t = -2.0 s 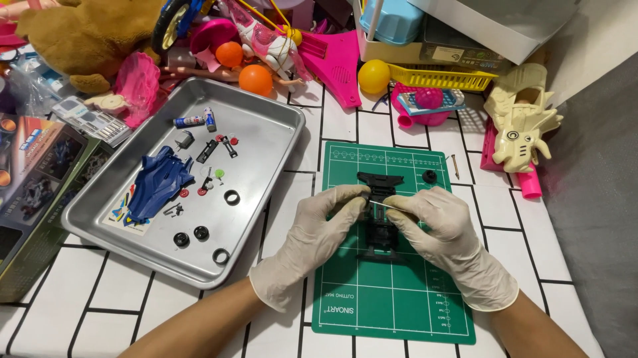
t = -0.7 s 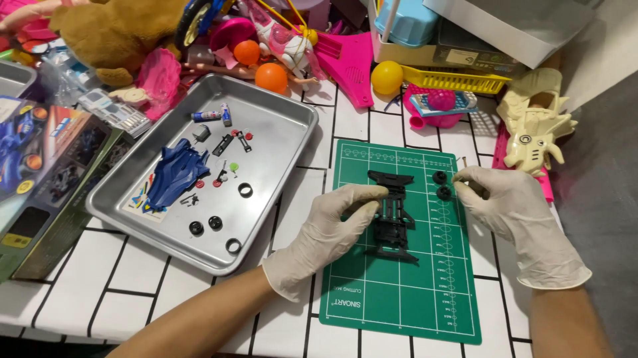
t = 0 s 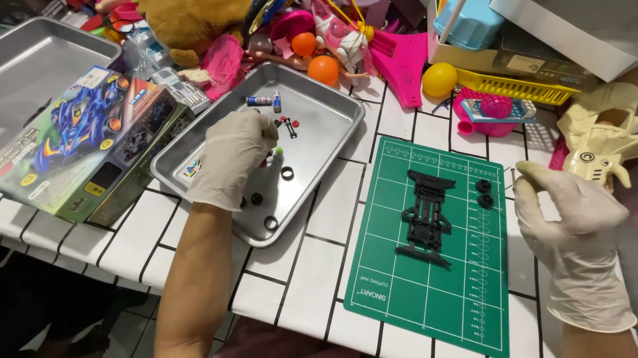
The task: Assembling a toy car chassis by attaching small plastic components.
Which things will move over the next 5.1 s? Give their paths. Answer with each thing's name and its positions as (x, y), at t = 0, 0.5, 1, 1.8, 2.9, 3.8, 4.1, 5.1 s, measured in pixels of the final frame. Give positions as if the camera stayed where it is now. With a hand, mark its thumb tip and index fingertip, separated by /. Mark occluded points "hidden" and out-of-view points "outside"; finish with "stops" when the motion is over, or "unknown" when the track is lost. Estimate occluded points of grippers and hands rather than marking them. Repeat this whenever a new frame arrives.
small metal contact clip: hidden hidden (305, 150) (396, 231) hidden hidden hidden hidden
left hand: (267, 143)/(276, 142) (273, 157)/(282, 154) (297, 141)/(303, 143) (396, 227)/(395, 227) (414, 259)/(418, 216) stops
right hand: (525, 172)/(524, 165) (500, 180)/(498, 170) (490, 185)/(491, 173) (404, 242)/(397, 244) (438, 229)/(427, 225) (441, 224)/(426, 216) (437, 225)/(424, 220) (433, 227)/(426, 227)

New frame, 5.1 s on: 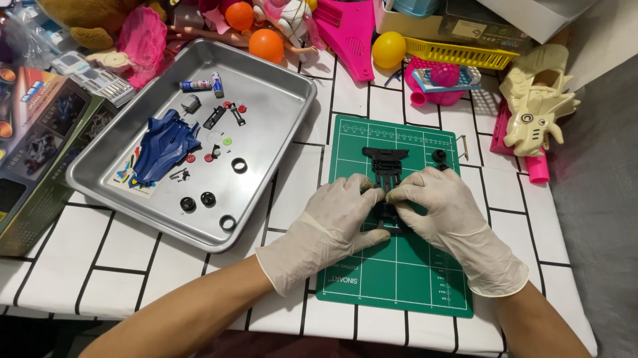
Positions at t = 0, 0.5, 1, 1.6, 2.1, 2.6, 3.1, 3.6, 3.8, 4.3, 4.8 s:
small dark clip piece: (176, 174) (176, 174) (176, 174) (176, 174) (176, 174) (176, 174) (176, 174) (176, 174) (176, 174) (210, 168) (248, 161)
left hand: (385, 235)/(382, 196) (385, 236)/(383, 196) (385, 236)/(383, 195) (384, 236)/(382, 195) (382, 234)/(382, 196) (382, 235)/(383, 196) (389, 217)/(384, 183) (299, 107)/(308, 111) (216, 100)/(213, 97) (164, 183)/(176, 173) (234, 163)/(242, 164)
right hand: (396, 202)/(391, 202) (396, 206)/(392, 201) (397, 205)/(392, 201) (404, 196)/(395, 192) (402, 199)/(394, 197) (406, 196)/(394, 193) (410, 180)/(406, 166) (412, 179)/(413, 155) (415, 176)/(416, 155) (415, 172)/(416, 155) (420, 173)/(418, 160)

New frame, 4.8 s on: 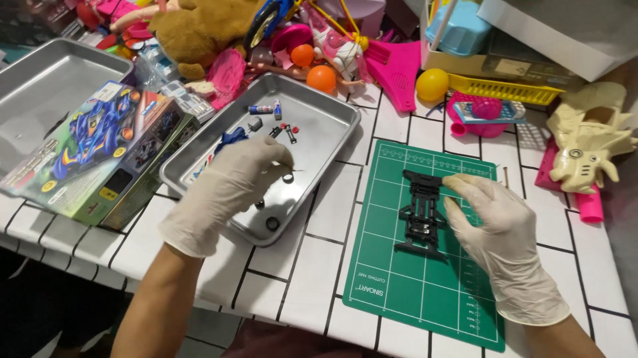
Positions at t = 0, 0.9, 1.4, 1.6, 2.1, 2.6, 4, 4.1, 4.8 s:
small dark clip piece: (294, 170) (426, 199) (427, 200) (426, 198) (427, 198) (428, 200) (422, 183) (423, 184) hidden
left hand: (282, 170)/(289, 172) (412, 197)/(427, 186) (413, 204)/(423, 192) (411, 201)/(422, 191) (413, 197)/(427, 183) (410, 191)/(427, 175) (404, 205)/(411, 171) (410, 209)/(409, 169) (407, 210)/(412, 179)
right hand: (447, 194)/(446, 181) (430, 204)/(427, 199) (428, 205)/(425, 197) (425, 204)/(424, 196) (424, 204)/(423, 199) (427, 203)/(427, 200) (432, 187)/(427, 181) (435, 183)/(429, 182) (431, 184)/(421, 183)

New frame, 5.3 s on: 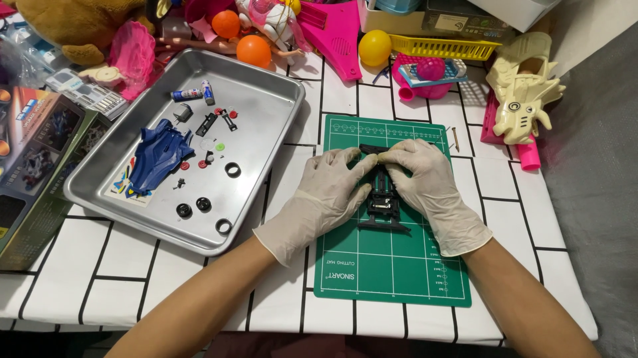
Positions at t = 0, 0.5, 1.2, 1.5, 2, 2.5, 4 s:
blue toy car body shell: (159, 156) (159, 156) (159, 156) (159, 156) (159, 156) (159, 156) (156, 130)
left hand: (367, 186)/(376, 155) (367, 186)/(378, 159) (369, 185)/(380, 160) (368, 184)/(379, 160) (366, 179)/(380, 154) (369, 168)/(367, 164) (132, 116)/(146, 96)
right hand: (388, 161)/(378, 161) (394, 163)/(381, 161) (395, 163)/(383, 160) (396, 160)/(383, 156) (404, 155)/(392, 151) (412, 155)/(405, 148) (431, 148)/(420, 141)

